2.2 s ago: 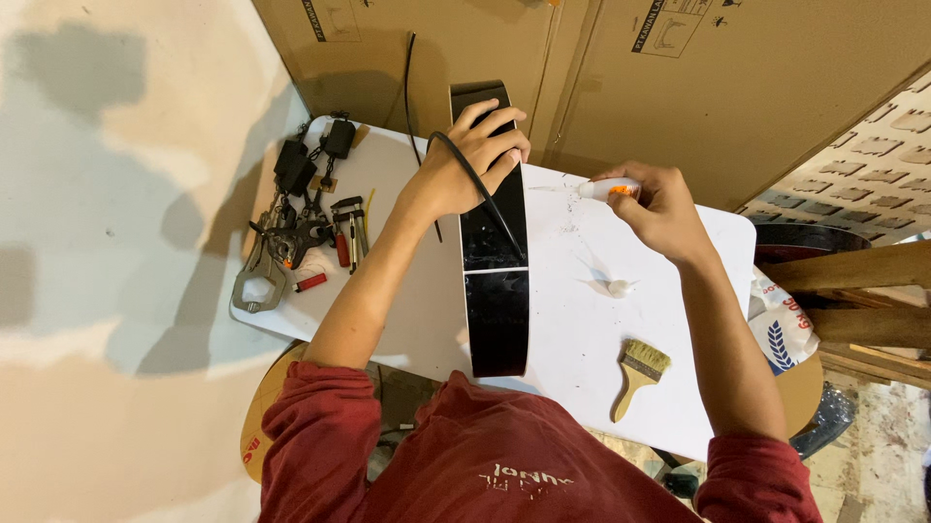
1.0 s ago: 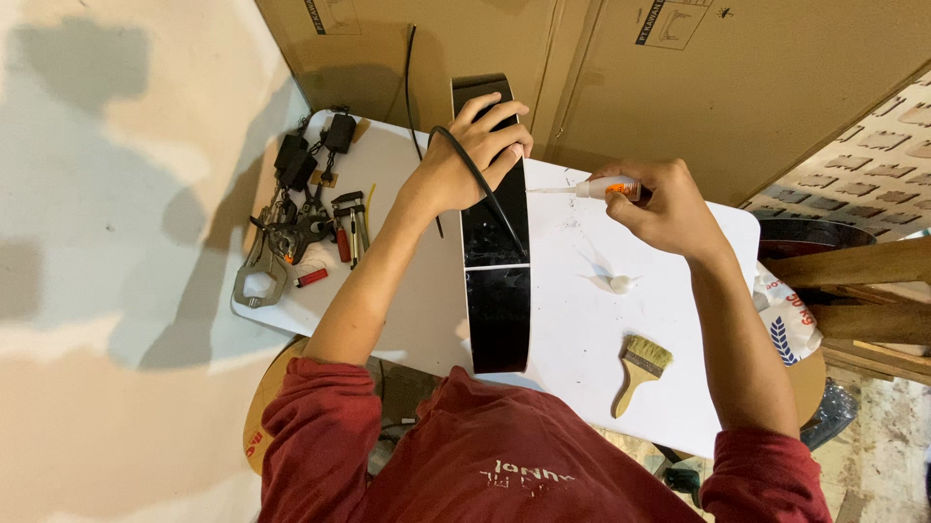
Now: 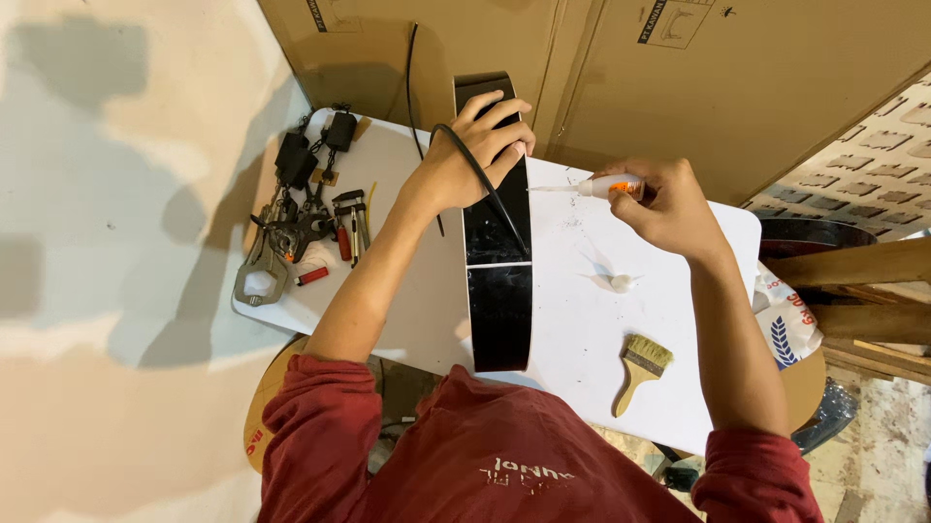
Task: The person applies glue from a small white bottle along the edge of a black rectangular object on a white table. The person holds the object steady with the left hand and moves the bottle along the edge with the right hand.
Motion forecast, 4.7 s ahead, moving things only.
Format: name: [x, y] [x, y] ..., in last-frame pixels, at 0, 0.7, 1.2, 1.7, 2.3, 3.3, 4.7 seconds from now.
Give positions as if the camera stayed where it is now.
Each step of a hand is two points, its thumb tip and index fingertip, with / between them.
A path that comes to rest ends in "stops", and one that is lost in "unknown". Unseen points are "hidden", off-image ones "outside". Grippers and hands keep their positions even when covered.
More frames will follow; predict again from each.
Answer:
small white glue bottle: [610, 186] [577, 156] [559, 155] [551, 151] [553, 147] [582, 174] [553, 188]
right hand: [625, 196]/[592, 189] [549, 168]/[557, 174] [530, 172]/[539, 172] [526, 166]/[533, 166] [533, 172]/[538, 171] [569, 194]/[564, 189] [525, 227]/[534, 198]

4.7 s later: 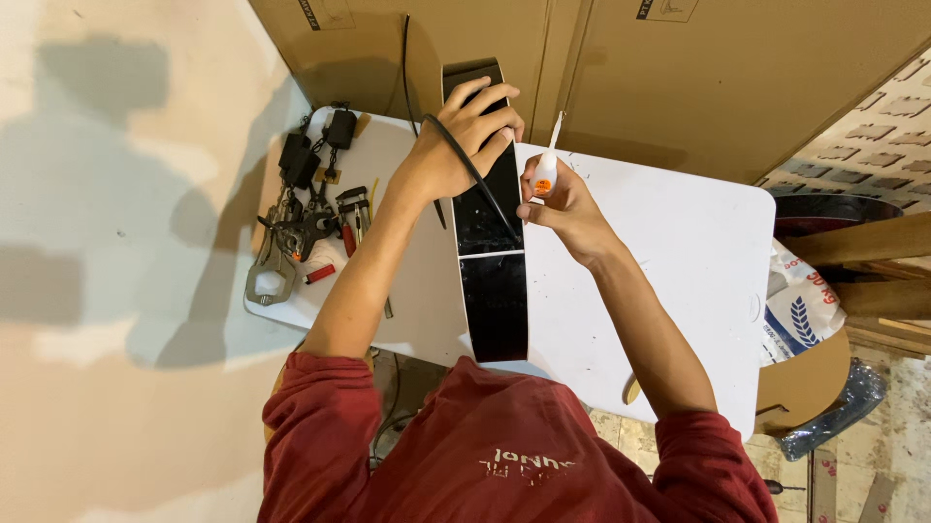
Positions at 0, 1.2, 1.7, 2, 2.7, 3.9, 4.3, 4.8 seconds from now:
small white glue bottle: [545, 171] [544, 175] [547, 181] [542, 188] [555, 244] [574, 285] [576, 139] [550, 132]
black curved housing with white edges and cable: [487, 214] [487, 214] [488, 214] [487, 214] [488, 215] [486, 186] [490, 189] [494, 179]
left hand: [502, 129]/[511, 143] [502, 130]/[511, 143] [503, 129]/[511, 143] [500, 130]/[509, 145] [500, 130]/[509, 144] [528, 223]/[533, 213] [528, 233]/[535, 195] [462, 295]/[442, 260]
right hand: [519, 213]/[527, 183] [521, 231]/[527, 182] [525, 255]/[529, 184] [525, 262]/[529, 196] [518, 314]/[541, 252] [542, 311]/[557, 279] [527, 166]/[564, 128] [494, 161]/[533, 126]

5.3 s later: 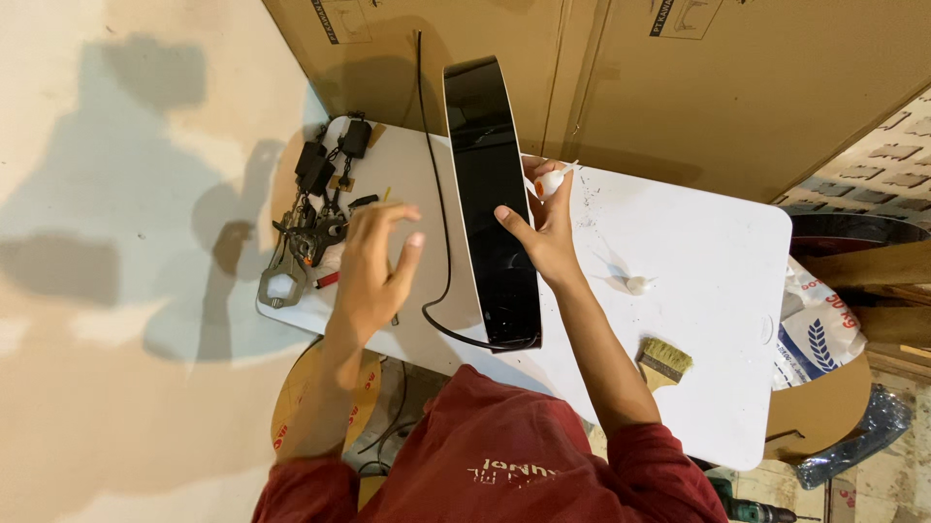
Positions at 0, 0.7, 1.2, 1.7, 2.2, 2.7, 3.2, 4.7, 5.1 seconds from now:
small white glue bottle: [550, 182] [565, 143] [574, 141] [572, 147] [560, 155] [584, 232] [557, 349] [557, 124] [551, 122]
black curved housing with white edges and cable: [493, 205] [503, 217] [505, 216] [506, 218] [504, 220] [508, 228] [508, 229] [499, 212] [489, 207]
left hand: [412, 230]/[416, 223] [516, 175]/[523, 126] [521, 173]/[528, 126] [527, 188]/[533, 130] [523, 202]/[531, 128] [540, 247]/[535, 146] [539, 236]/[544, 156] [530, 208]/[520, 114] [530, 193]/[513, 101]
right hand: [493, 206]/[534, 172] [527, 159]/[550, 132] [538, 155]/[559, 132] [535, 165]/[553, 141] [532, 171]/[547, 146] [561, 244]/[559, 223] [538, 351]/[541, 350] [528, 141]/[541, 126] [519, 137]/[533, 119]

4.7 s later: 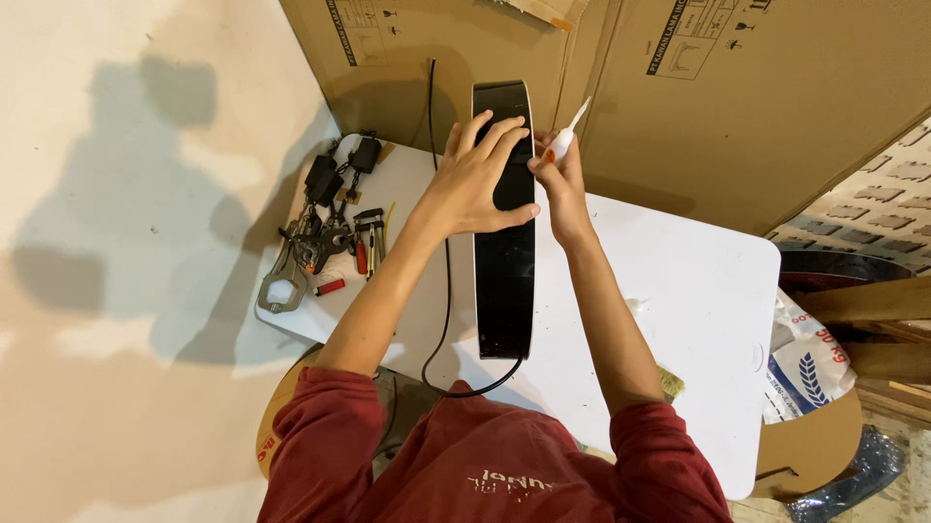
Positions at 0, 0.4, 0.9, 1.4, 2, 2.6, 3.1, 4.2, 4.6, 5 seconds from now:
left hand: [533, 219]/[527, 133] [533, 204]/[520, 120] [533, 200]/[522, 115] [543, 200]/[545, 119] [540, 188]/[534, 148] [525, 160]/[539, 143] [516, 161]/[531, 136] [513, 161]/[533, 137] [519, 171]/[536, 128] [519, 174]/[538, 128]
right hand: [532, 158]/[545, 146] [525, 154]/[538, 138] [525, 159]/[535, 144] [532, 157]/[540, 124] [529, 157]/[541, 144] [526, 164]/[542, 143] [520, 163]/[531, 141] [526, 182]/[537, 141] [527, 187]/[540, 142] [549, 162]/[553, 143]

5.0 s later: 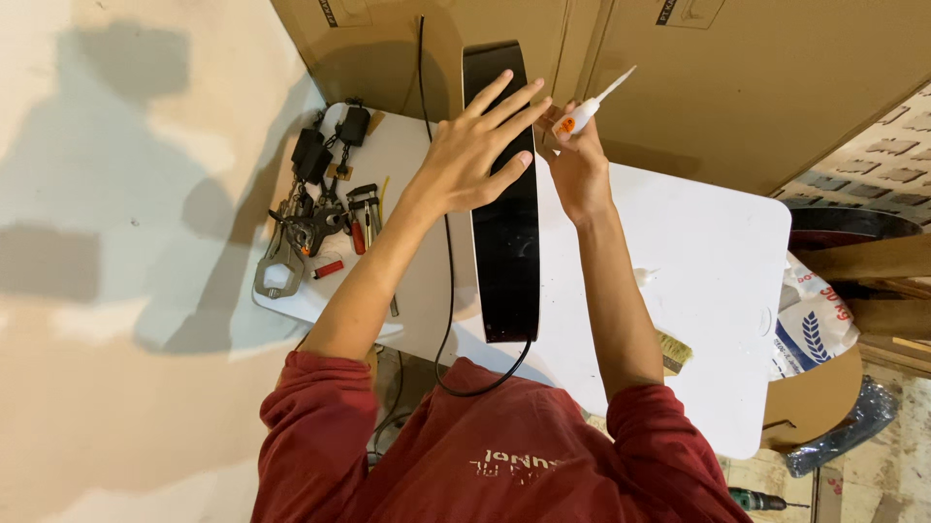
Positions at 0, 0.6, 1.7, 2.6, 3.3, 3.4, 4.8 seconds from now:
small white glue bottle: [577, 116] [556, 66] [565, 114] [565, 103] [587, 113] stops
left hand: [531, 151]/[551, 97] [541, 153]/[555, 104] [528, 160]/[552, 103] [526, 164]/[554, 96] [545, 167]/[560, 100] [545, 164]/[561, 96] [527, 146]/[552, 117]
right hand: [561, 133]/[565, 111] [529, 78]/[540, 61] [542, 163]/[554, 92] [540, 158]/[540, 91] [560, 171]/[570, 117] [561, 169]/[569, 109] [544, 153]/[572, 113]

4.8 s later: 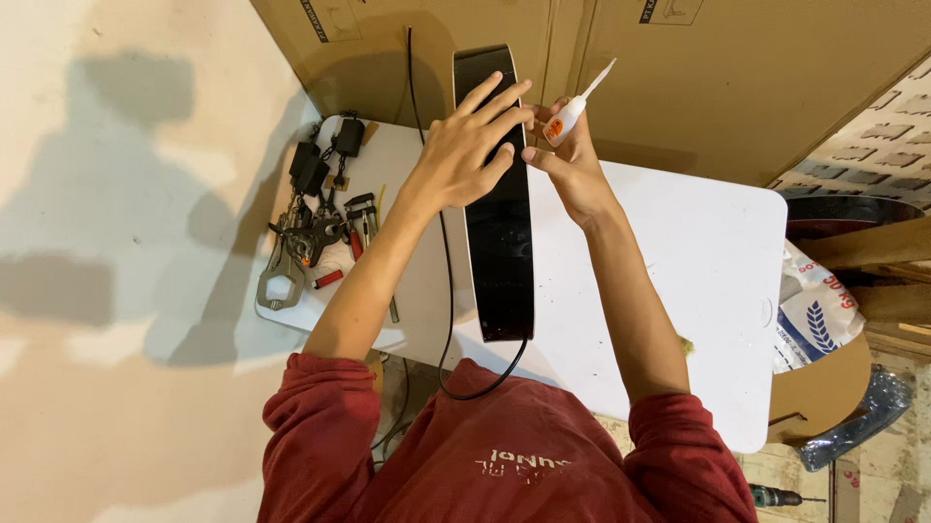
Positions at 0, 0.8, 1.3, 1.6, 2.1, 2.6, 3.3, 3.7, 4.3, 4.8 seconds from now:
small white glue bottle: [566, 118] [566, 119] [556, 118] [552, 120] [555, 122] [554, 123] [550, 125] [548, 123] [582, 123] [550, 131]
left hand: [507, 147]/[531, 118] [510, 152]/[530, 123] [506, 151]/[527, 124] [504, 154]/[527, 124] [503, 149]/[525, 138] stops
right hand: [526, 153]/[551, 113] [527, 155]/[552, 117] [524, 155]/[543, 113] [522, 155]/[541, 109] [522, 157]/[543, 115] [522, 160]/[540, 116] [518, 158]/[535, 120] [519, 158]/[534, 118] [559, 133]/[564, 131] [519, 154]/[536, 139]

